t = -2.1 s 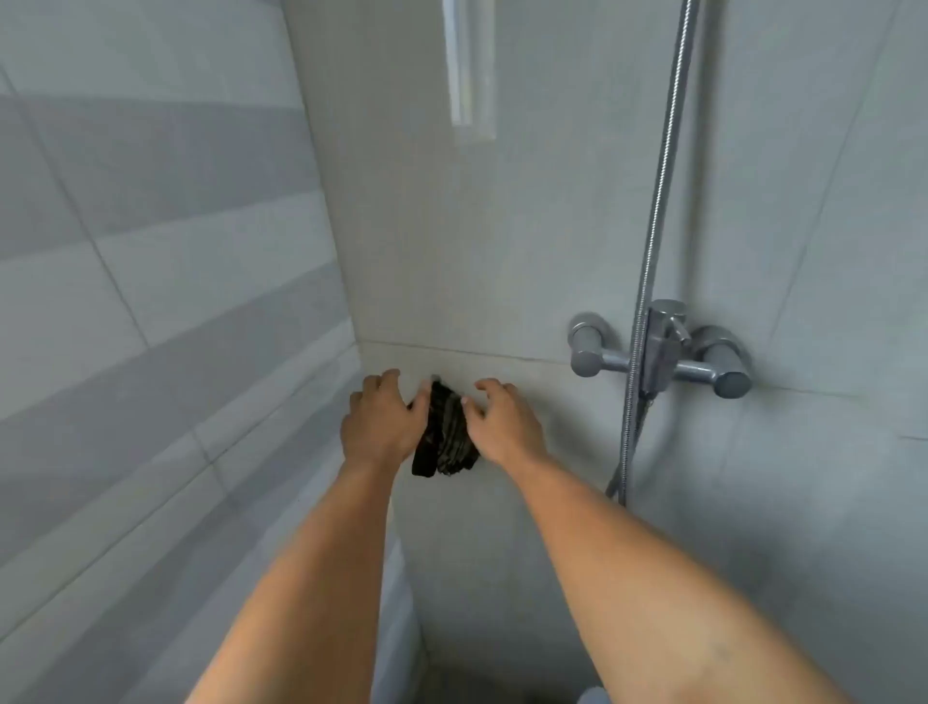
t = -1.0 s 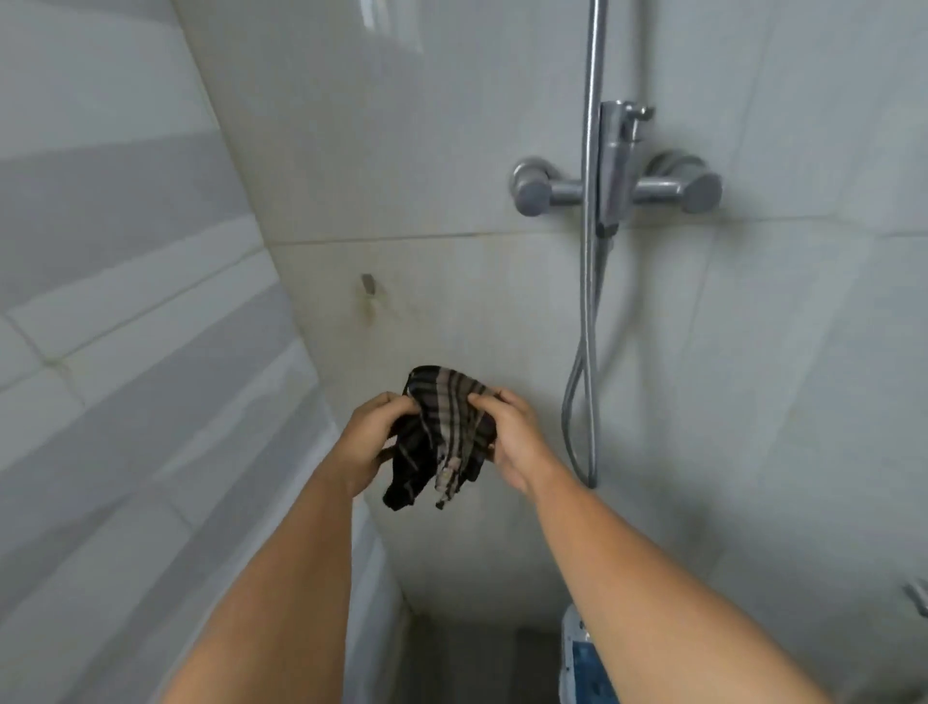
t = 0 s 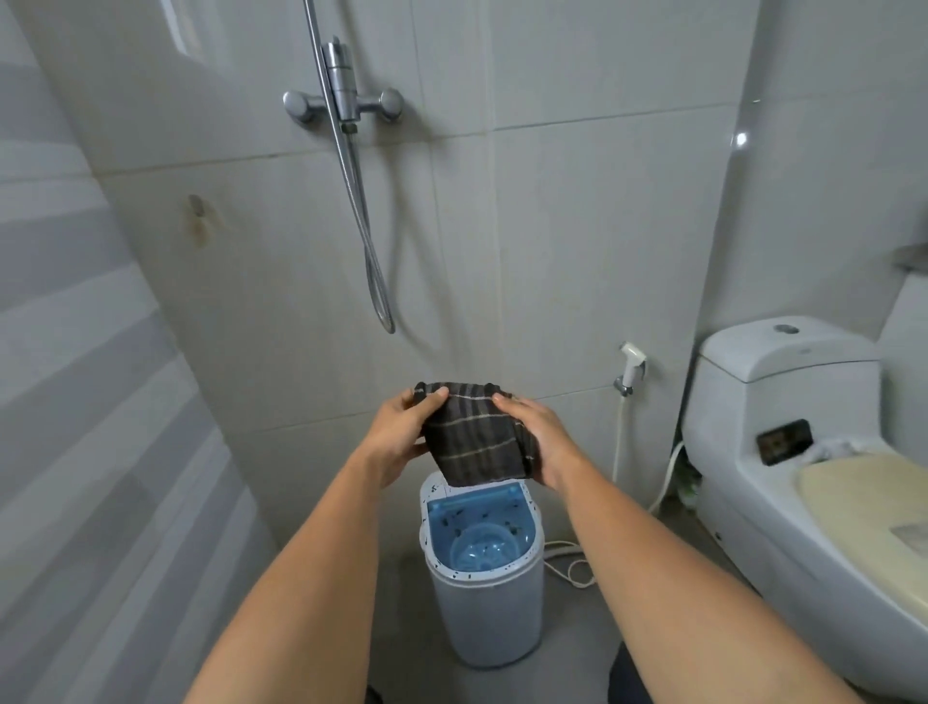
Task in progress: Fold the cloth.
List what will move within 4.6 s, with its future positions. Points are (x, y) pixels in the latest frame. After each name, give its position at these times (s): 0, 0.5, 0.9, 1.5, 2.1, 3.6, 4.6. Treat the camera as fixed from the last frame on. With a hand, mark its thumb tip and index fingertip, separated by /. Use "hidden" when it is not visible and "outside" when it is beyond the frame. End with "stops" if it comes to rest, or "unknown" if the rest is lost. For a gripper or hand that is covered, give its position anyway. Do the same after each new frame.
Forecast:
dark plaid cloth: (476, 433) (451, 439) (454, 442) (452, 444) (455, 444) (465, 447) (476, 439)
left hand: (448, 393)/(448, 399) (431, 396)/(425, 401) (430, 399)/(426, 395) (424, 407)/(419, 400) (443, 395)/(441, 408) (443, 405)/(432, 403) (449, 421)/(450, 421)
right hand: (489, 402)/(484, 401) (467, 431)/(470, 406) (478, 432)/(475, 415) (459, 439)/(463, 413) (477, 416)/(479, 411) (486, 415)/(480, 419) (485, 436)/(483, 441)

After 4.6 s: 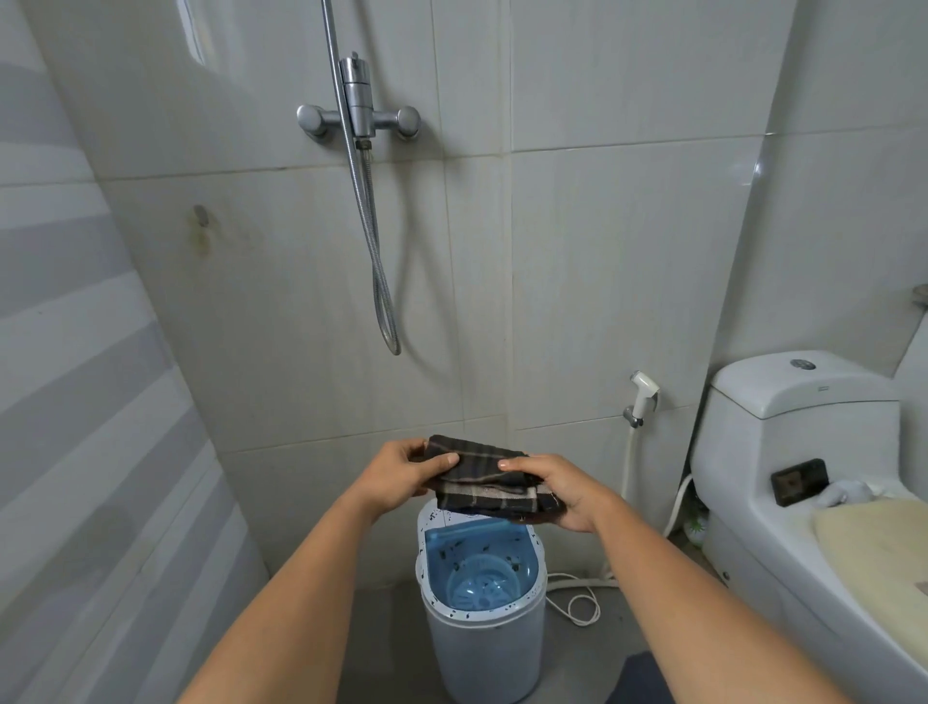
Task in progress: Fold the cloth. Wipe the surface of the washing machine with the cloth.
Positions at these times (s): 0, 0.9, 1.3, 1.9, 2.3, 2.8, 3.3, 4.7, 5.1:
dark plaid cloth: (484, 478) (454, 550) (435, 481) (422, 512) (425, 504) (425, 501) (428, 497) (430, 499) (426, 524)
left hand: (457, 458)/(456, 456) (431, 524)/(426, 531) (409, 580)/(411, 581) (415, 580)/(421, 575) (416, 579)/(422, 576) (417, 576)/(421, 573) (418, 576)/(420, 567) (417, 580)/(421, 575) (416, 580)/(420, 576)
right hand: (494, 475)/(491, 478) (453, 568)/(446, 553) (431, 491)/(440, 477) (435, 525)/(427, 499) (431, 511)/(431, 492) (432, 513)/(431, 492) (437, 515)/(432, 492) (444, 515)/(433, 492) (447, 542)/(431, 517)

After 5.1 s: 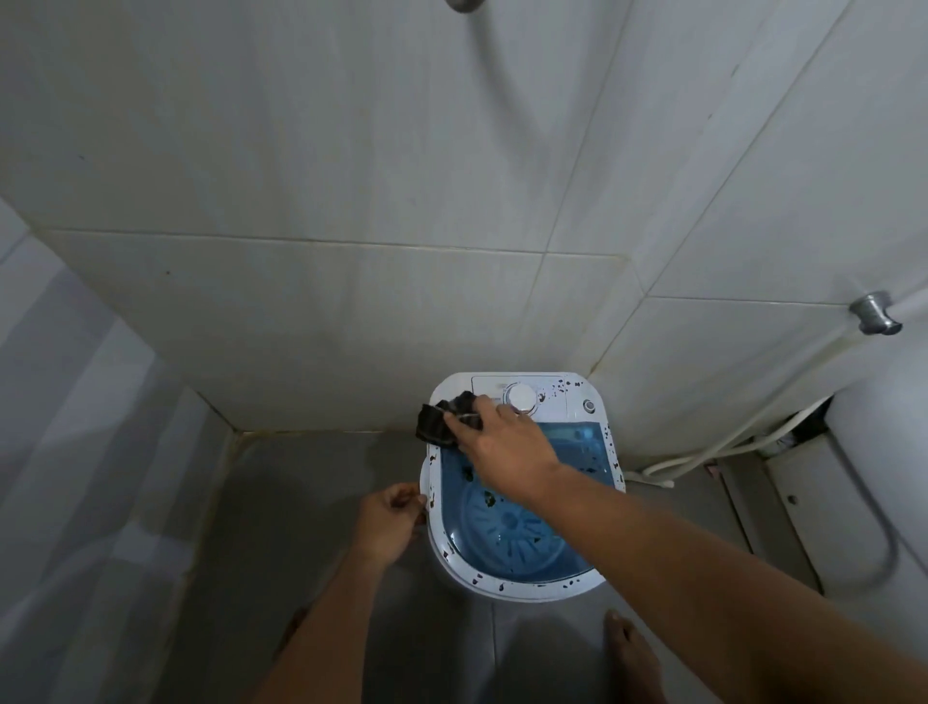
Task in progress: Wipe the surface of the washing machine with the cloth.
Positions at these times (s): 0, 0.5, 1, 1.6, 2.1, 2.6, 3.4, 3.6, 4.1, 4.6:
dark plaid cloth: (445, 420) (480, 388) (579, 380) (567, 387) (578, 383) (569, 403) (555, 396) (562, 406) (580, 423) (559, 395)
right hand: (477, 455)/(454, 411) (514, 419)/(488, 370) (590, 401)/(583, 371) (597, 422)/(573, 377) (602, 419)/(584, 377) (598, 437)/(575, 389) (582, 436)/(565, 387) (594, 440)/(571, 391) (591, 453)/(585, 416) (562, 430)/(564, 392)

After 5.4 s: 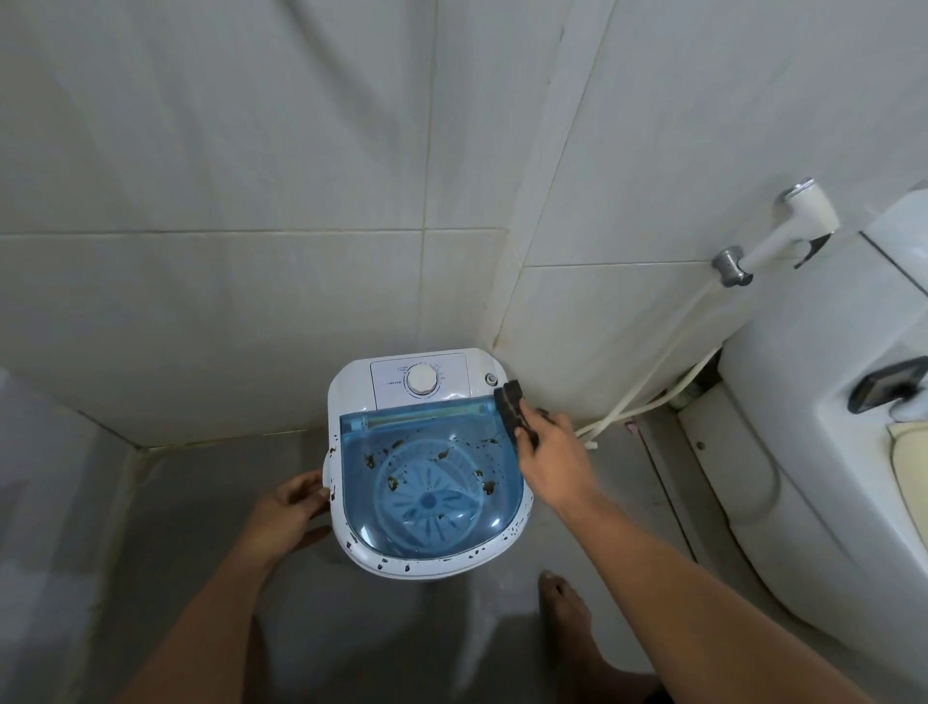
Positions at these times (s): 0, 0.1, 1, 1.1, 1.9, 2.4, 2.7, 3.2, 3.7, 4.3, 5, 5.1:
dark plaid cloth: (515, 409) (508, 389) (519, 438) (516, 417) (535, 514) (485, 548) (414, 580) (430, 553) (393, 575) (318, 519) (332, 375) (332, 362)
left hand: (328, 494)/(332, 478) (329, 494)/(333, 479) (317, 485)/(324, 476) (317, 484)/(324, 476) (320, 482)/(326, 472) (317, 485)/(326, 477) (316, 490)/(324, 480) (314, 490)/(324, 478) (316, 489)/(326, 480) (240, 453)/(314, 490) (233, 447)/(315, 487) (232, 445)/(315, 485)
right hand: (520, 431)/(519, 400) (513, 406)/(514, 377) (522, 460)/(522, 430) (518, 437)/(516, 417) (533, 533)/(552, 498) (497, 590)/(505, 539) (424, 623)/(417, 571) (432, 603)/(424, 555) (424, 618)/(390, 576) (348, 538)/(322, 507) (355, 391)/(332, 364) (355, 388)/(339, 356)

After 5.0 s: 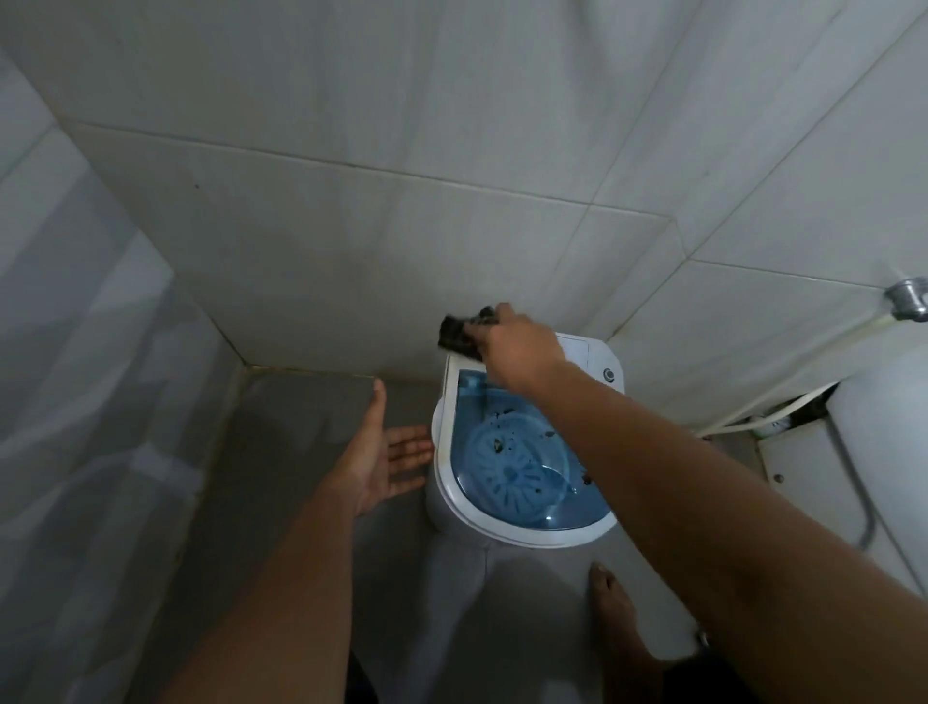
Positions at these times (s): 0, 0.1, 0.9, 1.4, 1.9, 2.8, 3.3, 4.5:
dark plaid cloth: (465, 332) (467, 320) (442, 367) (464, 457) (489, 443) (600, 418) (628, 434) (570, 514)
left hand: (382, 381)/(432, 433) (383, 378)/(433, 432) (385, 381)/(435, 433) (383, 383)/(437, 436) (389, 382)/(437, 436) (435, 438)/(438, 438) stops
right hand: (486, 352)/(466, 322) (486, 349)/(473, 315) (463, 377)/(441, 352) (497, 475)/(464, 451) (516, 465)/(488, 435) (609, 447)/(606, 412) (624, 465)/(631, 434) (556, 555)/(567, 511)

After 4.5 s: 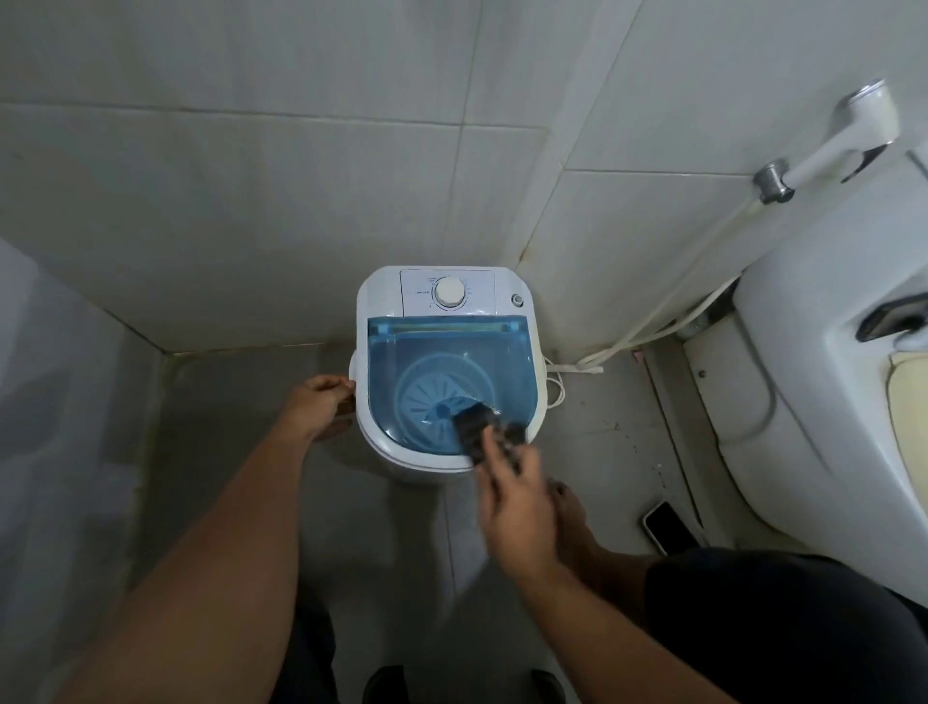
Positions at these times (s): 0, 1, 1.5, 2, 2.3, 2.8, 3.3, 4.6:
dark plaid cloth: (486, 433) (382, 251) (330, 395) (324, 411) (355, 274) (345, 476) (347, 554) (368, 461)
left hand: (354, 385)/(355, 385) (328, 386)/(351, 389) (303, 411)/(328, 403) (281, 393)/(299, 383) (278, 395)/(298, 383) (230, 394)/(251, 381) (212, 392)/(238, 382) (237, 386)/(260, 379)
right hand: (478, 471)/(483, 430) (399, 274)/(406, 231) (364, 396)/(338, 374) (360, 417)/(334, 397) (379, 293)/(371, 263) (386, 471)/(349, 455) (386, 541)/(346, 534) (393, 486)/(384, 436)

